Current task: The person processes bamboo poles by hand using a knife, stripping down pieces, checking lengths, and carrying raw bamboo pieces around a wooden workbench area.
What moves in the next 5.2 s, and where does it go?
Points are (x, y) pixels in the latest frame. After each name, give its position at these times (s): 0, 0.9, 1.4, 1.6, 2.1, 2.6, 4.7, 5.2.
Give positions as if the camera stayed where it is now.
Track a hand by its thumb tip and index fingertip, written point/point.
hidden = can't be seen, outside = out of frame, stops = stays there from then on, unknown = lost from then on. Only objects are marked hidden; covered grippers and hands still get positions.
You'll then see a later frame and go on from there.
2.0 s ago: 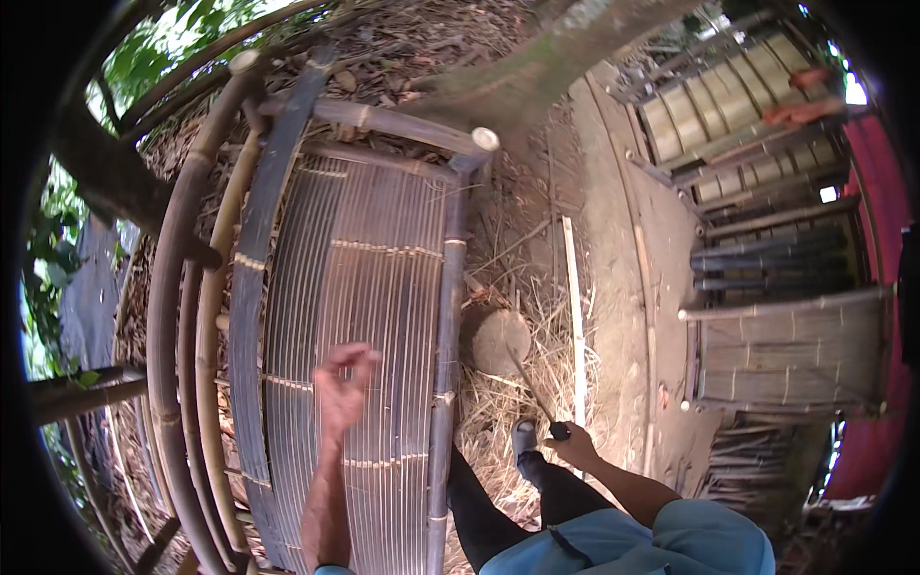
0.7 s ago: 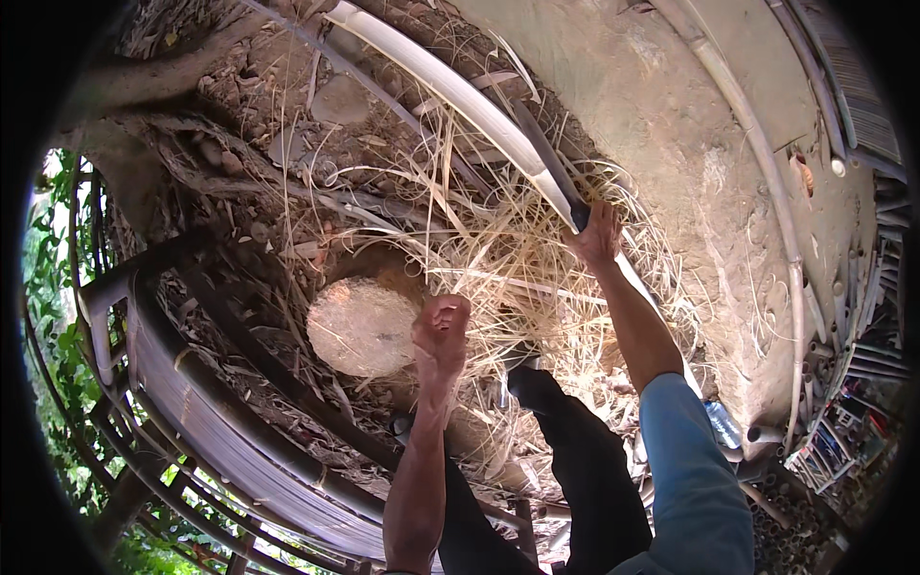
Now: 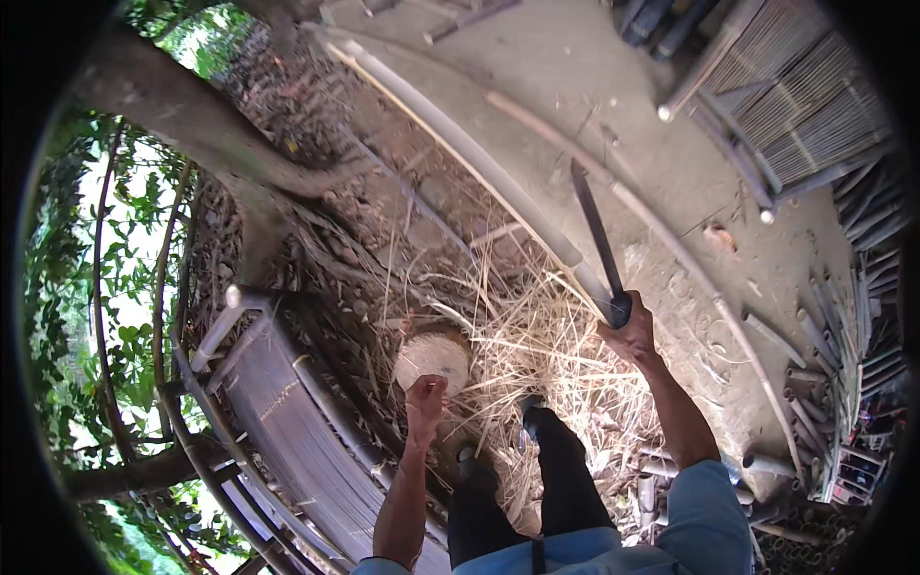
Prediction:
machete with black handle: (601, 237) hidden (565, 560) (431, 548) (508, 527) outside (434, 526) (420, 531)
long wide dark-skinned bamboo slat: (553, 244) (739, 526) outside outside outside outside (219, 561) outside
left hand: (443, 378)/(443, 381) (316, 510)/(384, 467) unknown

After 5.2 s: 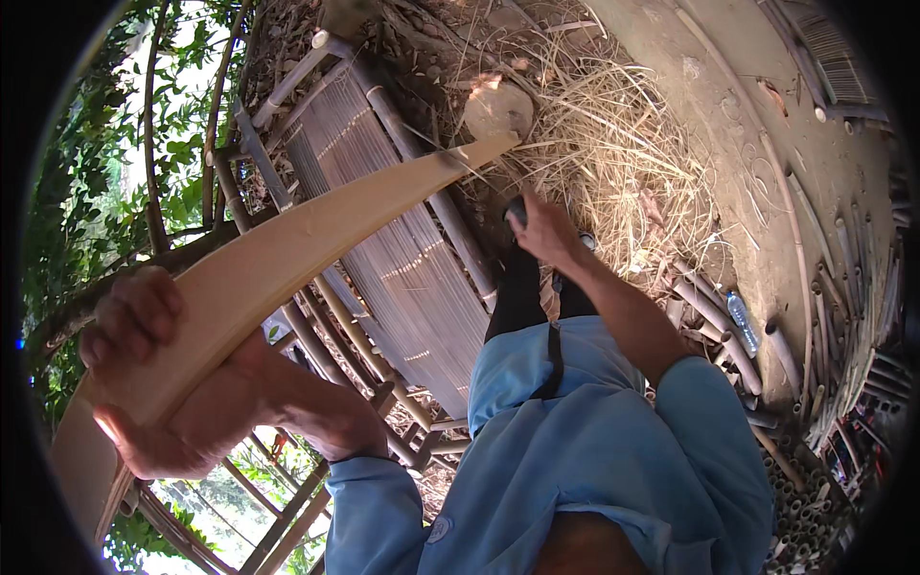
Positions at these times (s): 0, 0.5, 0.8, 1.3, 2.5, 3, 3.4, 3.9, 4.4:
machete with black handle: (474, 175) (522, 195) (523, 177) (632, 206) (658, 167) (784, 137) (724, 134) outside hidden
long wide dark-skinned bamboo slat: (309, 237) (300, 217) (301, 203) (285, 183) hidden hidden hidden hidden hidden
left hand: (112, 427)/(114, 359) (151, 336)/(157, 236) unknown
right hand: (501, 222)/(510, 199) (547, 227)/(560, 211) (550, 220)/(566, 205) (626, 217)/(635, 213) (652, 239)/(661, 232) (739, 233)/(753, 223) (703, 209)/(712, 207) (690, 203)/(707, 131) unknown

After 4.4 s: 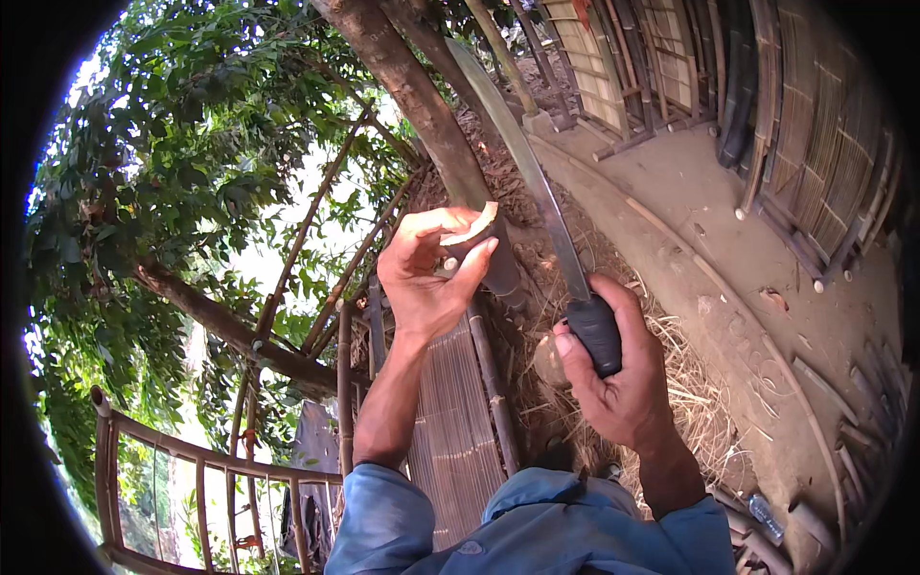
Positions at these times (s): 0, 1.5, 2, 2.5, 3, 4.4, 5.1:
machete with black handle: (546, 208) (520, 217) (602, 284) (570, 217) (533, 186) (504, 225) (497, 218)
long wide dark-skinned bamboo slat: (496, 259) (504, 249) (535, 279) (471, 248) (479, 190) hidden (481, 226)
left hand: (489, 248)/(463, 222) outside/(364, 12) (598, 145)/(595, 168) (536, 131)/(525, 105) (526, 86)/(521, 91) unknown
right hand: (566, 341)/(586, 278) (565, 328)/(575, 276) (601, 335)/(606, 323) (569, 258)/(574, 243) (531, 222)/(549, 230) (513, 249)/(523, 246) (507, 240)/(519, 231)

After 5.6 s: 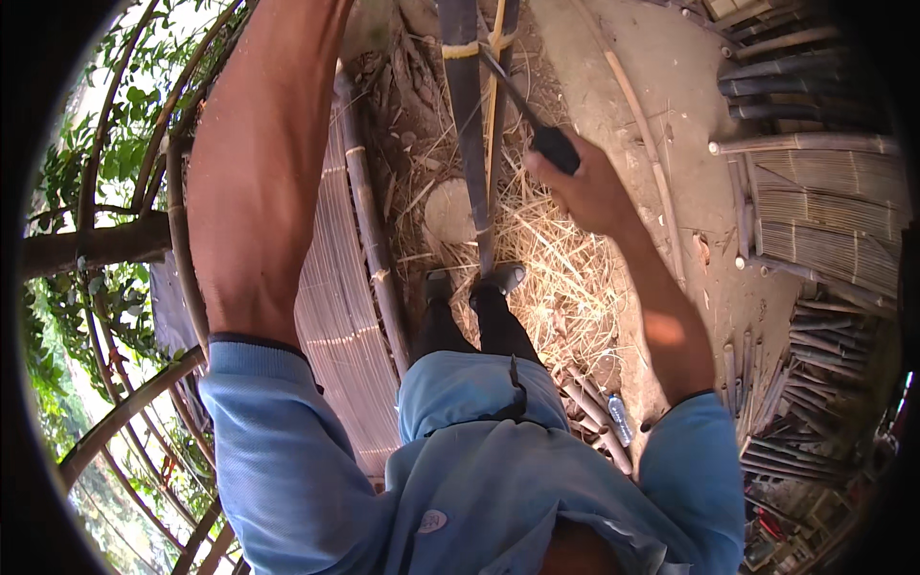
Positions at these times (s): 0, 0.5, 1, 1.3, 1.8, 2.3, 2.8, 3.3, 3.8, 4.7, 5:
machete with black handle: (515, 98) (506, 103) (499, 242) (498, 229) (486, 201) (500, 268) (505, 284) (510, 267) (504, 272) (499, 280) (482, 288)
long wide dark-skinned bamboo slat: (467, 101) (467, 107) (466, 111) (464, 128) (460, 144) (500, 145) (509, 148) (520, 146) (518, 130) (387, 133) (339, 210)
narrow bamboo strip: hidden hidden hidden hidden (490, 145) (526, 166) (526, 171) (537, 163) (523, 152) (499, 133) (499, 133)
right hand: (522, 163)/(535, 162) (500, 163)/(516, 159) (492, 255)/(495, 256) (491, 244)/(493, 244) (498, 231)/(504, 223) (500, 290)/(507, 290) (513, 308)/(521, 309) (527, 284)/(532, 277) (511, 287)/(521, 287) (514, 291)/(530, 285) (487, 317)/(504, 306)

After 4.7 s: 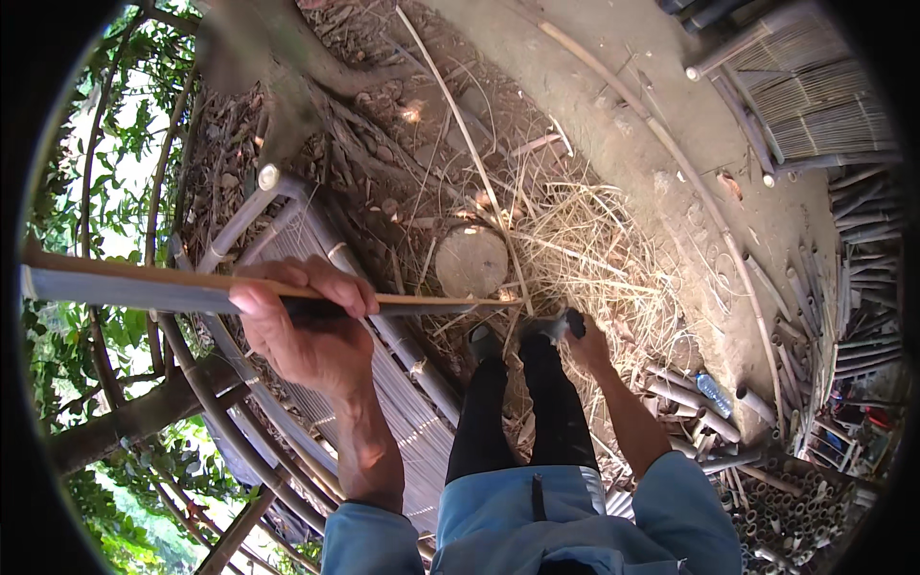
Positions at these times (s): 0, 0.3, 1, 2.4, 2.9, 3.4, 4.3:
machete with black handle: (543, 325) (528, 343) (580, 378) (578, 351) (618, 338) hidden hidden
long wide dark-skinned bamboo slat: (295, 299) (269, 490) outside hidden hidden hidden hidden
left hand: (221, 306)/(290, 274) (188, 530)/(246, 468) unknown
right hand: (564, 331)/(578, 315) (545, 373)/(559, 352) (590, 394)/(601, 375) (597, 399)/(605, 386) (635, 406)/(634, 383) unknown

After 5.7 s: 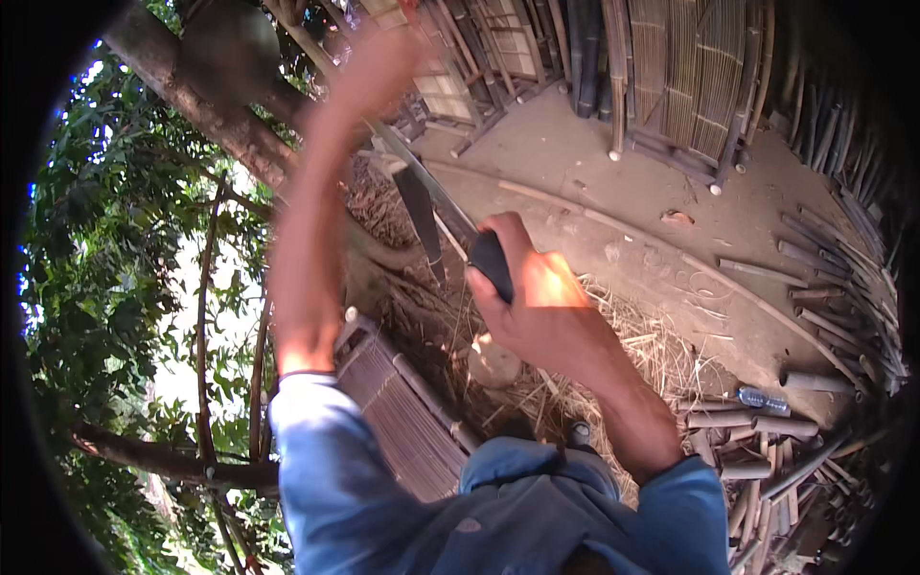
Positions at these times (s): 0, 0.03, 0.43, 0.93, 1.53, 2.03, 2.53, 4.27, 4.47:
machete with black handle: (438, 194) (462, 228) (448, 263) (424, 235) (400, 239) (430, 245) (439, 253) (386, 250) (393, 271)
long wide dark-skinned bamboo slat: (421, 216) (436, 225) (421, 226) (367, 214) (331, 200) (364, 186) (357, 180) hidden (370, 268)
left hand: (439, 98)/(411, 108) (446, 150)/(425, 154) (441, 200)/(437, 179) (382, 151)/(375, 153) (334, 149)/(325, 163) (390, 146)/(378, 143) (385, 149)/(375, 148) unknown
right hand: (480, 283)/(491, 246) (482, 295)/(493, 263) (460, 295)/(461, 274) (447, 264)/(448, 245) (404, 268)/(410, 252) (434, 267)/(442, 261) (436, 265)/(444, 257) (414, 294)/(429, 274) (417, 304)/(430, 286)

